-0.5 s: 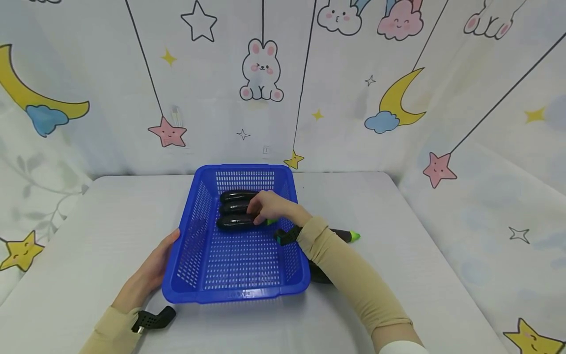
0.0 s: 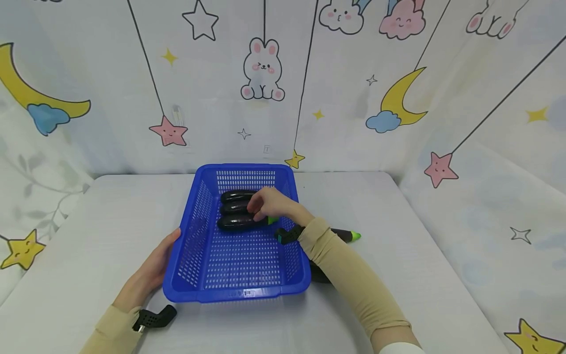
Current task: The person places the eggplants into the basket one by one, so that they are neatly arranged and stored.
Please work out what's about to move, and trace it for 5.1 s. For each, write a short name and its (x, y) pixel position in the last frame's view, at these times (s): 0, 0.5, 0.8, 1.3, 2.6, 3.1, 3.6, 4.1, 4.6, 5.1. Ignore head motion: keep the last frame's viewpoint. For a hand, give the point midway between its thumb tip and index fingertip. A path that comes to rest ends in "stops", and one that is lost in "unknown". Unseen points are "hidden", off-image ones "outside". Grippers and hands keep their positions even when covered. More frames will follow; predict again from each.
right hand: (253, 216) (249, 208) (255, 199) (275, 195) (332, 219) (341, 228) (342, 235) stops

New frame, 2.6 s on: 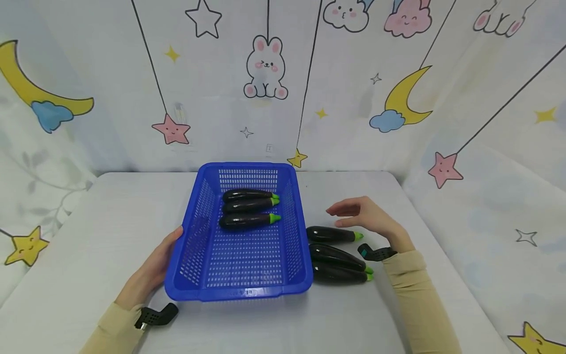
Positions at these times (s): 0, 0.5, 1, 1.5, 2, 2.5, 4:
dark purple eggplant with green stem: (333, 234) (333, 234) (333, 234) (332, 234) (332, 233) (332, 231) (332, 205)
right hand: (334, 219) (343, 228) (345, 235) (346, 235) (346, 234) (347, 232) (353, 206)

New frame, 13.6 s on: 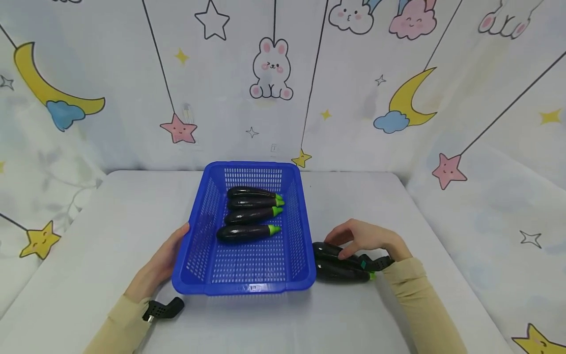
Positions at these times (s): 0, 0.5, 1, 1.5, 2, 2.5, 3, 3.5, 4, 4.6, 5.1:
dark purple eggplant with green stem: (340, 253) (340, 250) (341, 248) (340, 245) (340, 235) (342, 222) (335, 222) (328, 227) (316, 225) (294, 225) (270, 226)
right hand: (334, 252) (333, 250) (332, 248) (332, 245) (336, 233) (342, 221) (336, 222) (329, 226) (316, 225) (294, 226) (269, 226)

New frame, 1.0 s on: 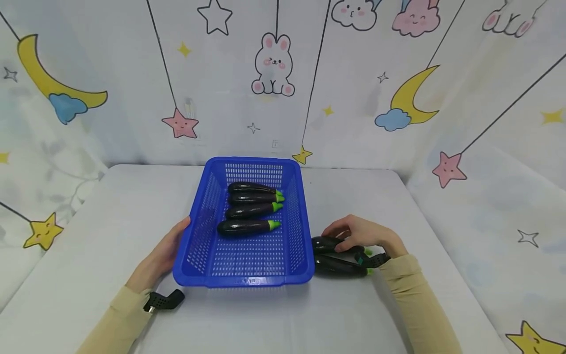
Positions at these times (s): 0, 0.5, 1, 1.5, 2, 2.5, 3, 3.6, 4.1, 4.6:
dark purple eggplant with green stem: (340, 245) (338, 242) (339, 231) (341, 219) (334, 219) (327, 224) (315, 222) (294, 222) (269, 222) (257, 220)
right hand: (331, 244) (331, 242) (335, 230) (341, 219) (335, 219) (328, 223) (315, 222) (293, 222) (269, 221) (254, 221)

